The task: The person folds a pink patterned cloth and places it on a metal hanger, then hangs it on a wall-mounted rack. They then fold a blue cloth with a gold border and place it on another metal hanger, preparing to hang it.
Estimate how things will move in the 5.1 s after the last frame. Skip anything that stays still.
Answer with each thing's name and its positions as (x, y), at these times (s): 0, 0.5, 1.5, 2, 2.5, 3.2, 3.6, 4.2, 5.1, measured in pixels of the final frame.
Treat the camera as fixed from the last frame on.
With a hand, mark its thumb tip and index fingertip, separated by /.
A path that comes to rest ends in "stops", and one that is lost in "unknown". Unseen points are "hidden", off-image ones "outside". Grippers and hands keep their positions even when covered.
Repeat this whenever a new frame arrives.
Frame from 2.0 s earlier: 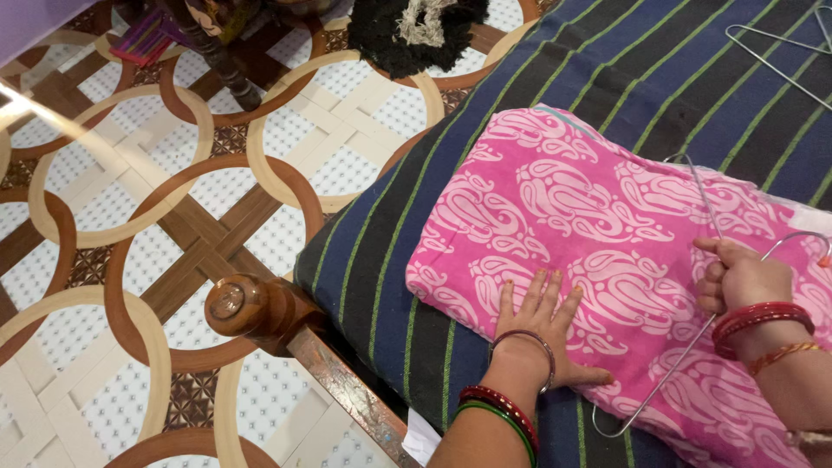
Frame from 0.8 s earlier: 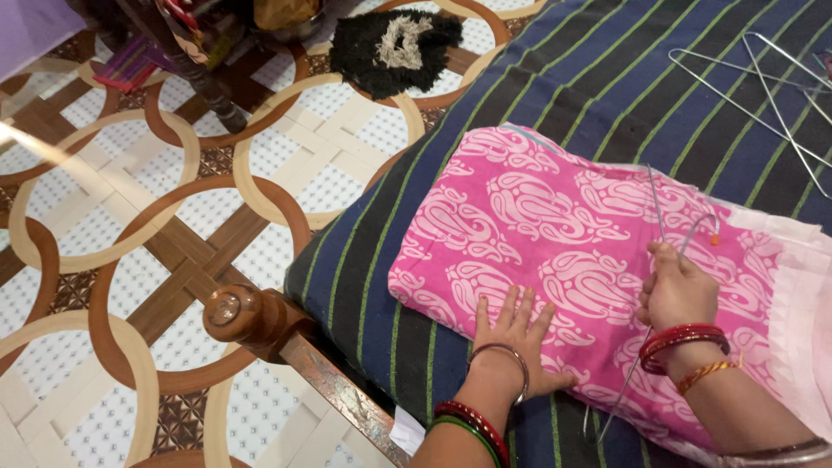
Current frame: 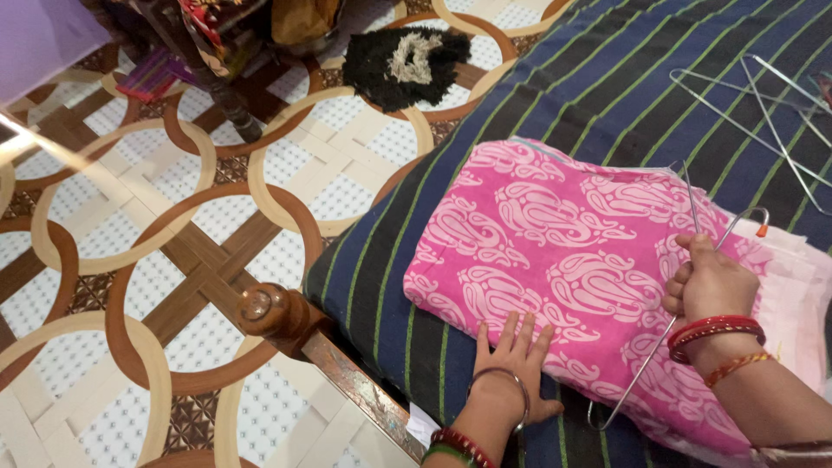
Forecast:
pink paisley patterned cloth: (605, 279) (619, 271) outside hidden hidden hidden hidden hidden hidden
metal hanger with orange tip: (689, 286) (819, 257) hidden hidden hidden hidden hidden hidden hidden
left hand: (561, 411)/(546, 323) (627, 377)/(578, 321) unknown
right hand: (701, 236)/(676, 245) outside/(788, 202) unknown

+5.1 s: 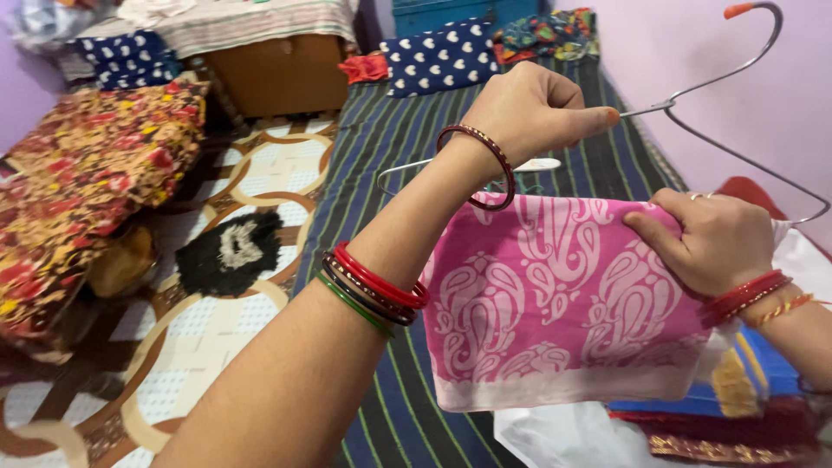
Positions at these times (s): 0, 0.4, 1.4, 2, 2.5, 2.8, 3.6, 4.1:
pink paisley patterned cloth: (585, 299) (632, 321) (713, 302) (802, 341) outside outside outside outside
metal hanger with orange tip: (663, 110) (748, 125) outside outside outside outside outside outside
left hand: (612, 115)/(559, 145) (697, 136)/(626, 155) outside/(757, 86) outside outside outside outside outside
right hand: (628, 220)/(657, 217) (711, 213)/(711, 222) (779, 203)/(803, 217) (743, 212)/(765, 196) outside outside outside outside

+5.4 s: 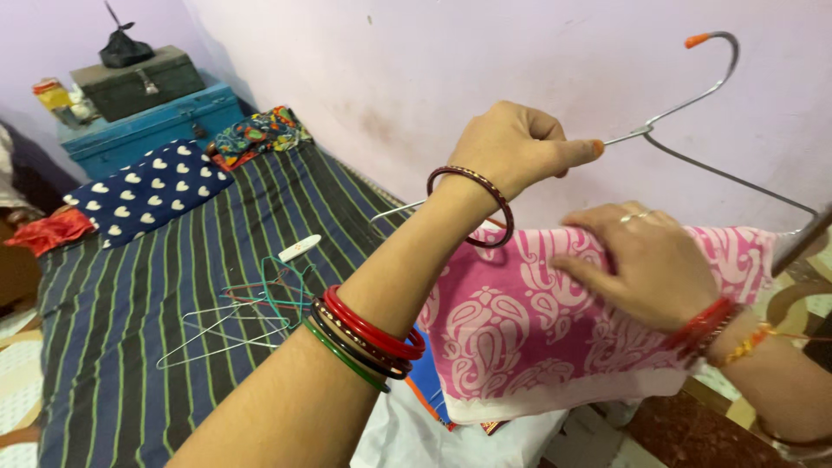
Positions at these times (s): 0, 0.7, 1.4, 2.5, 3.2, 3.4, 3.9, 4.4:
pink paisley patterned cloth: (578, 322) (535, 337) (415, 369) (356, 406) outside outside outside outside
metal hanger with orange tip: (641, 133) (566, 171) (419, 250) (317, 309) (159, 415) outside outside hidden
left hand: (599, 149)/(554, 177) (531, 190)/(492, 220) (400, 271)/(383, 293) (292, 347)/(288, 372) outside outside outside unknown
right hand: (556, 262)/(574, 223) (493, 297)/(494, 265) (439, 248)/(450, 232) (319, 315)/(313, 308) (166, 421)/(161, 411) outside outside unknown

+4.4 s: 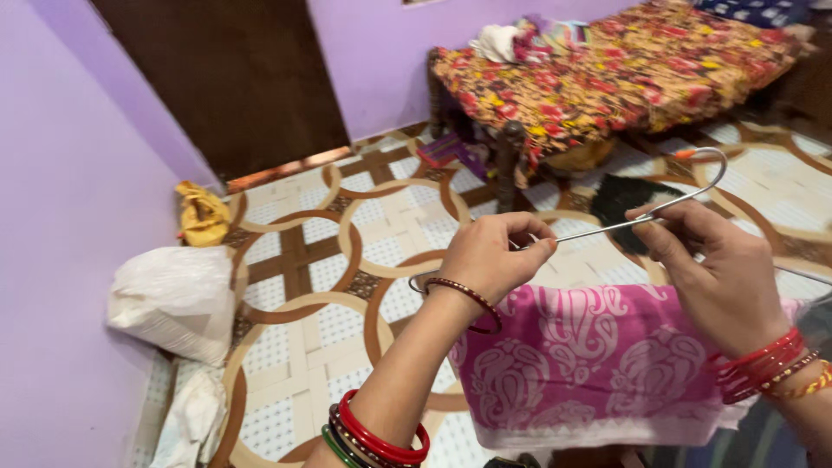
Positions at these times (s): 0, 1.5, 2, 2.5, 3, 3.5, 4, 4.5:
pink paisley patterned cloth: (605, 364) (368, 123) (375, 78) (368, 67) (343, 75) (306, 89) (168, 67) (52, 55)
metal hanger with orange tip: (642, 220) (344, 49) (340, 11) outside outside outside outside outside
left hand: (553, 244)/(548, 241) (338, 49)/(337, 55) (336, 12)/(334, 16) outside (274, 53)/(246, 49) (215, 55)/(146, 11) (75, 55)/(35, 64) outside
right hand: (649, 229)/(640, 216) (351, 53)/(353, 50) (346, 17)/(345, 13) outside outside outside outside outside

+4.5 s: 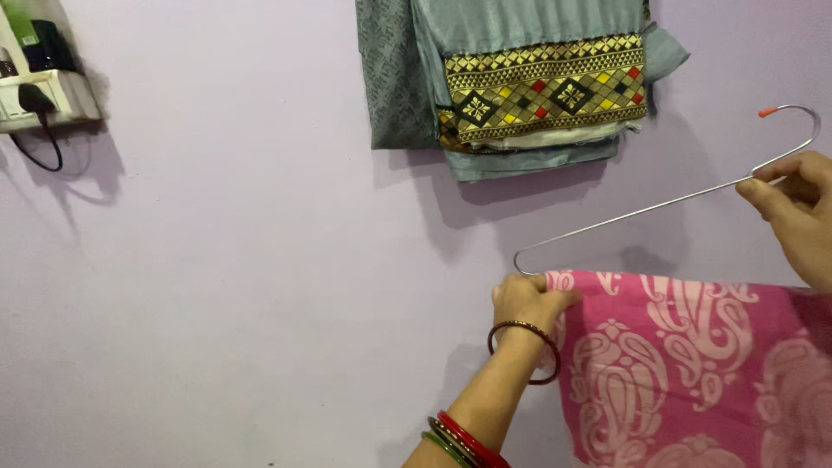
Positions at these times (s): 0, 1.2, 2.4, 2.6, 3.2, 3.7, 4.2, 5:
pink paisley patterned cloth: (695, 377) (617, 176) outside outside outside outside outside outside
metal hanger with orange tip: (747, 178) outside outside outside outside outside outside outside
left hand: (573, 283)/(558, 284) (599, 76)/(605, 42) outside outside outside outside outside outside
right hand: (743, 183)/(759, 189) (650, 39)/(686, 17) outside outside outside outside outside outside

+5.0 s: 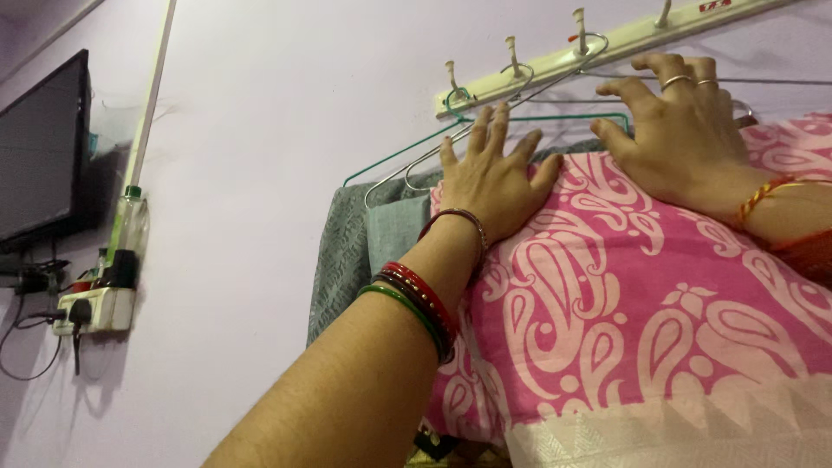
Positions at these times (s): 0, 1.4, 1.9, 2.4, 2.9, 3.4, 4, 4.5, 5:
pink paisley patterned cloth: (637, 306) (676, 272) (702, 286) (707, 264) (720, 294) (741, 294) (712, 293) (692, 260) (683, 284)
left hand: (557, 163)/(536, 131) (595, 276)/(568, 272) (549, 236)/(546, 249) (603, 318)/(520, 241) (658, 254)/(619, 237) (722, 241)/(658, 248) (560, 242)/(587, 259) (685, 270)/(633, 228) (644, 265)/(649, 280)
right hand: (598, 128)/(608, 87) (639, 393)/(620, 282) (718, 275)/(717, 230) (677, 385)/(619, 329) (794, 227)/(779, 173) (795, 194)/(787, 141) (749, 249)/(741, 183) (734, 321)/(703, 240) (732, 303)/(711, 213)

